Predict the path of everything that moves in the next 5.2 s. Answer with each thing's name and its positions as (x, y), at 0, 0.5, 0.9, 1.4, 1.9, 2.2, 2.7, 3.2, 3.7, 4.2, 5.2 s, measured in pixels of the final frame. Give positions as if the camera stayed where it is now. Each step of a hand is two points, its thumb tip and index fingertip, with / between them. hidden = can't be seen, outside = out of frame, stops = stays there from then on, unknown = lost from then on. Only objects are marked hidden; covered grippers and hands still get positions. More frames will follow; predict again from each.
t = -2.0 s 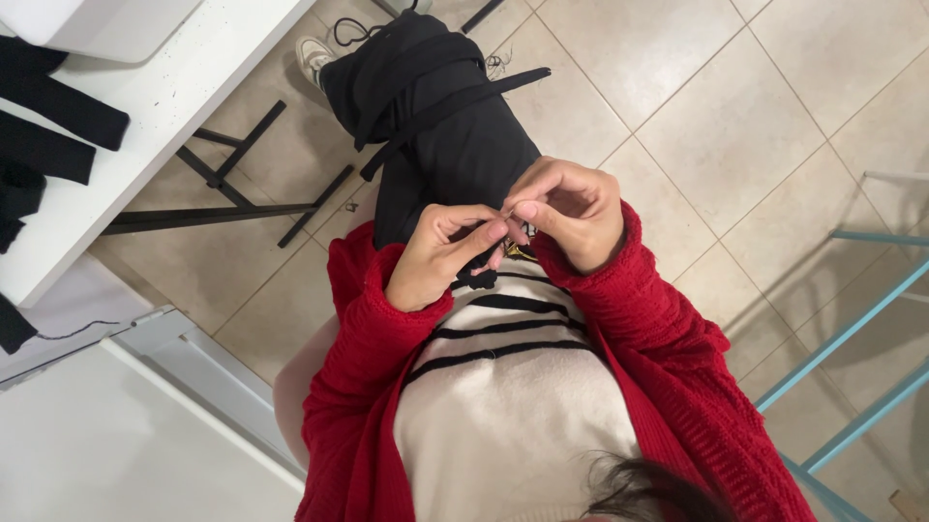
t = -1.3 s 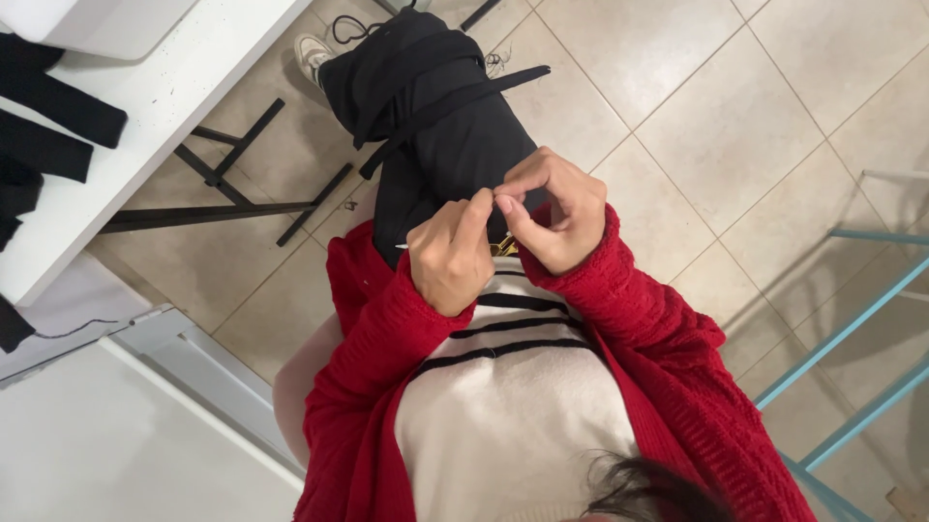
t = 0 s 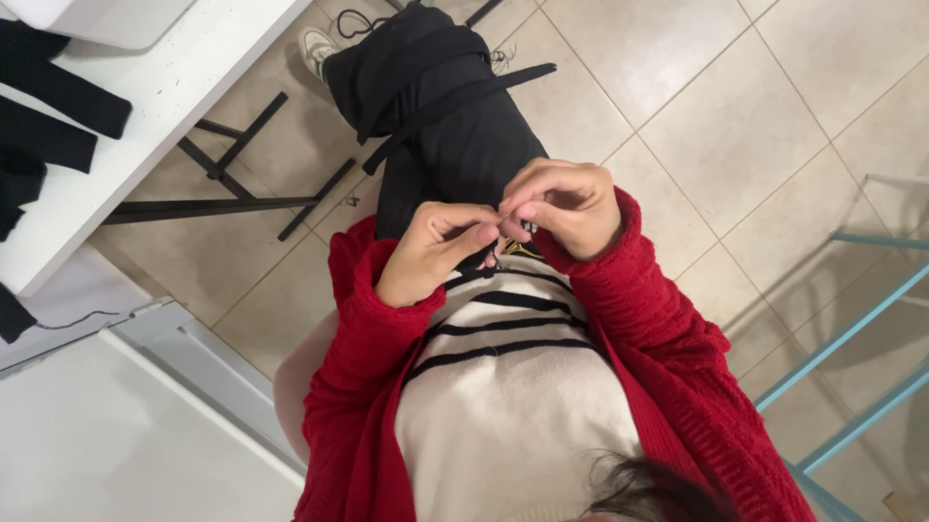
small metal clasp: (502, 220) (501, 222) (500, 219) (500, 216) (501, 230) (502, 230) (502, 228) (501, 227) (500, 227) (500, 224) (492, 203)
left hand: (501, 227)/(517, 241) (506, 233)/(520, 235) (504, 228)/(517, 240) (501, 222)/(513, 247) (504, 249)/(507, 267) (504, 246)/(515, 260) (503, 245)/(516, 256) (503, 243)/(515, 256) (505, 238)/(516, 253) (503, 238)/(514, 254) (492, 211)/(509, 237)
right hand: (517, 208)/(510, 211) (509, 214)/(504, 217) (509, 214)/(501, 217) (509, 209)/(499, 211) (510, 219)/(500, 222) (510, 220)/(500, 223) (509, 218)/(500, 222) (509, 217)/(500, 222) (507, 218)/(498, 219) (509, 215)/(498, 217) (504, 200)/(494, 198)

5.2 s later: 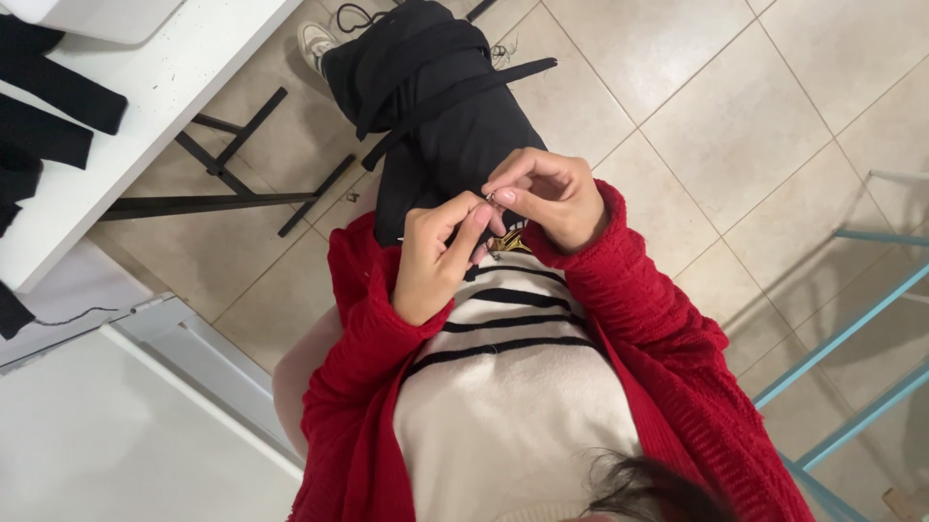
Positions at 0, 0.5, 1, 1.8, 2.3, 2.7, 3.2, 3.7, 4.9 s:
black fabric strip: (462, 249) hidden hidden (451, 232) (461, 245) (464, 246) (464, 245) hidden (452, 219)
small metal clasp: (489, 199) (484, 198) (490, 199) (501, 215) (493, 214) (492, 213) (491, 212) (487, 192) (480, 192)
left hand: (489, 207)/(506, 233) (472, 203)/(489, 207) (471, 199)/(489, 203) (498, 233)/(502, 218) (490, 221)/(494, 220) (489, 221)/(493, 220) (487, 218)/(492, 220) (474, 195)/(483, 188) (471, 188)/(477, 190)
right hand: (501, 195)/(491, 193) (503, 195)/(492, 190) (496, 202)/(497, 193) (507, 214)/(507, 212) (499, 209)/(500, 209) (497, 206)/(497, 207) (496, 205)/(497, 204) (497, 187)/(495, 184) (479, 202)/(482, 190)

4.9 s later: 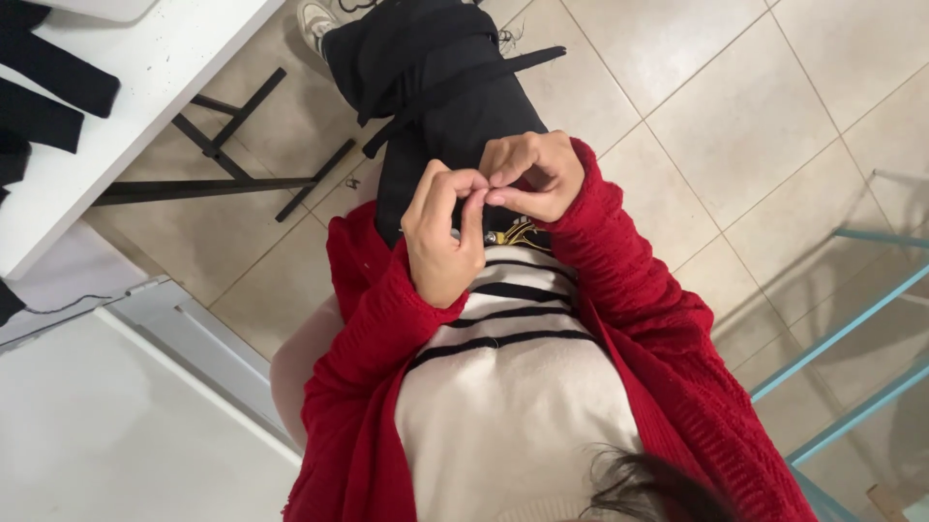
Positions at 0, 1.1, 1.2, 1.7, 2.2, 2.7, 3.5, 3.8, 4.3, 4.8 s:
black fabric strip: (459, 215) (463, 178) (455, 173) (464, 175) (475, 186) (471, 210) (470, 216) stops
small metal clasp: (488, 187) (448, 153) (429, 148) (458, 154) (474, 173) (457, 193) (455, 203) stops
left hand: (479, 183)/(485, 185) (451, 157)/(460, 154) (434, 150)/(442, 153) (443, 153)/(450, 154) (467, 197)/(482, 173) (464, 198)/(473, 197) (462, 217)/(470, 210) stops
right hand: (485, 197)/(489, 185) (453, 186)/(454, 209) (452, 181)/(457, 218) (461, 182)/(453, 211) (474, 186)/(468, 222) (466, 212)/(446, 224) (458, 219)/(455, 251) (457, 220)/(457, 253) stops

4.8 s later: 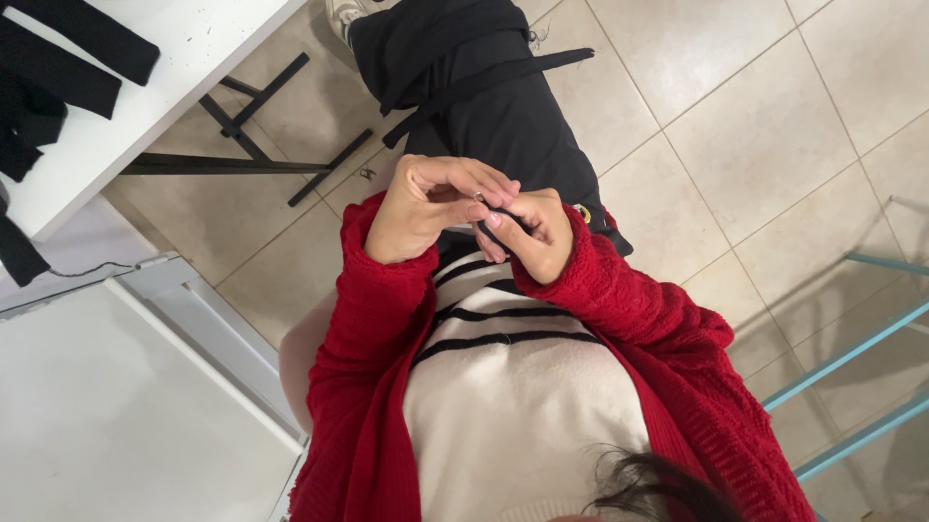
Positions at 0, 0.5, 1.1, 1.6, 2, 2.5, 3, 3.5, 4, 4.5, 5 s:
black fabric strip: (495, 212) (496, 214) (496, 214) (495, 216) (494, 220) (495, 226) (487, 224) (492, 226) (495, 242) stops
small metal clasp: (479, 199) (478, 201) (480, 201) (478, 202) (473, 207) (470, 212) (485, 205) (472, 213) (474, 228) stops
left hand: (484, 208)/(492, 202) (486, 211)/(490, 205) (489, 220)/(491, 210) (485, 221)/(490, 210) (487, 224)/(488, 211) (488, 227)/(488, 215) (483, 243)/(500, 217) (478, 233)/(485, 218) (480, 247)/(488, 234) (482, 249)/(488, 234) (482, 255)/(485, 239)
right hand: (478, 213)/(477, 246) (479, 215)/(475, 248) (481, 217)/(479, 250) (481, 219)/(478, 252) (477, 223)/(475, 253) (477, 226)/(471, 254) (482, 228)/(484, 264) (468, 232)/(482, 265) (476, 243)/(479, 265) (477, 243)/(474, 264) (475, 248)/(470, 266)

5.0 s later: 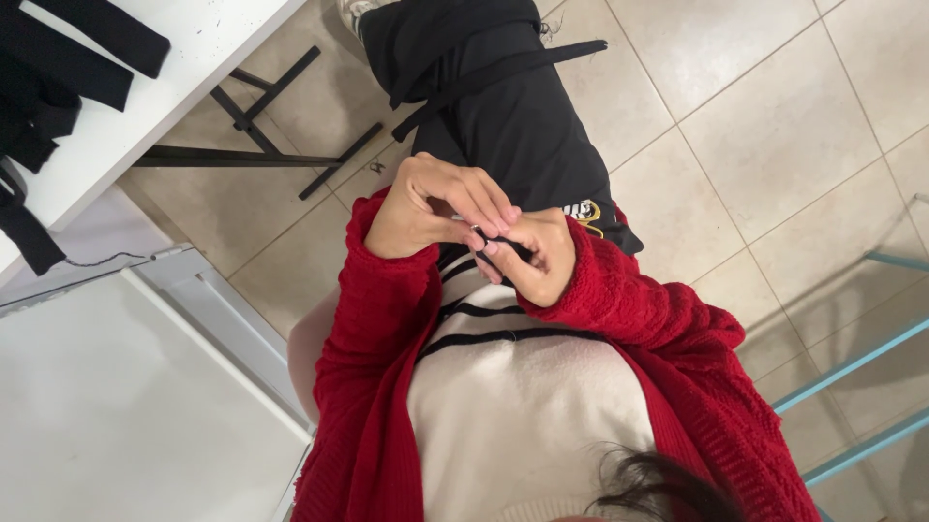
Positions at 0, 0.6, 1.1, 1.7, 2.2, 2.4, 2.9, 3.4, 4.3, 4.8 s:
black fabric strip: (498, 241) (490, 256) (496, 248) (500, 230) (497, 231) (498, 231) (499, 230) (516, 233) (499, 208) (500, 205)
small metal clasp: (476, 229) (461, 233) (471, 228) (494, 205) (487, 210) (486, 210) (486, 210) (496, 211) (490, 181) (494, 179)
left hand: (486, 249)/(490, 233) (469, 261)/(481, 244) (471, 260)/(489, 239) (497, 235)/(504, 220) (491, 223)/(502, 217) (489, 225)/(500, 219) (490, 228)/(501, 225) (499, 220)/(520, 217) (481, 182)/(494, 164) (480, 178)/(492, 162)
right hand: (480, 243)/(475, 261) (475, 249)/(480, 269) (477, 249)/(480, 265) (492, 229)/(489, 268) (484, 229)/(484, 270) (485, 229)/(481, 270) (483, 229)/(480, 272) (502, 229)/(513, 248) (492, 202)/(501, 214) (492, 198)/(500, 212)

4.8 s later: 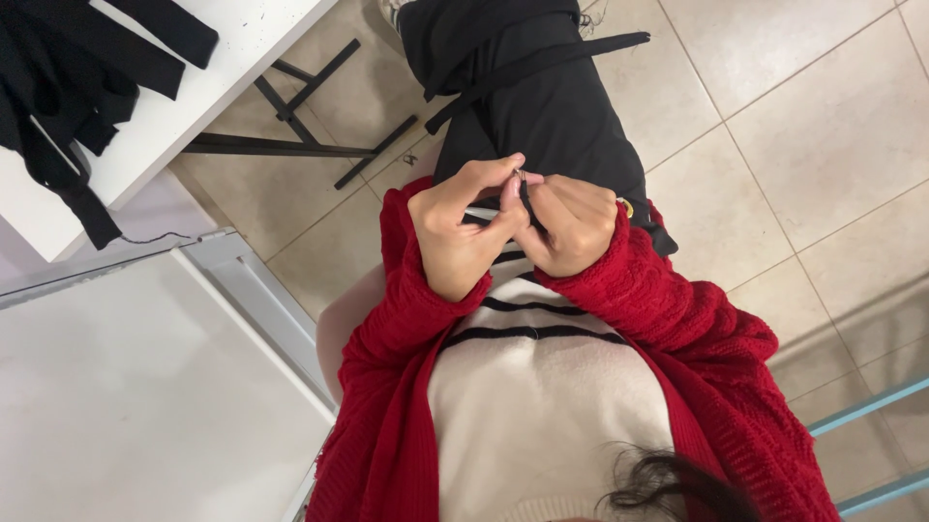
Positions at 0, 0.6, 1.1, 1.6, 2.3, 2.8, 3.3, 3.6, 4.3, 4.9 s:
black fabric strip: (525, 200) (503, 190) hidden hidden hidden hidden hidden hidden (506, 191) (518, 204)
small metal clasp: (520, 174) (534, 158) (536, 134) (532, 107) (540, 94) (545, 87) (541, 91) (538, 94) (548, 161) (548, 175)
left hand: (505, 173)/(518, 157) (529, 158)/(535, 141) (530, 145)/(537, 140) (523, 107)/(525, 108) (517, 110)/(538, 88) (528, 93)/(541, 83) (525, 99)/(545, 83) (527, 103)/(528, 103) (542, 161)/(545, 163) (539, 171)/(542, 181)
right hand: (517, 193)/(526, 207) (549, 153)/(545, 149) (548, 126)/(549, 141) (540, 95)/(551, 117) (548, 90)/(553, 105) (555, 88)/(548, 104) (556, 93)/(547, 107) (551, 99)/(541, 108) (565, 153)/(551, 154) (562, 169)/(546, 168)

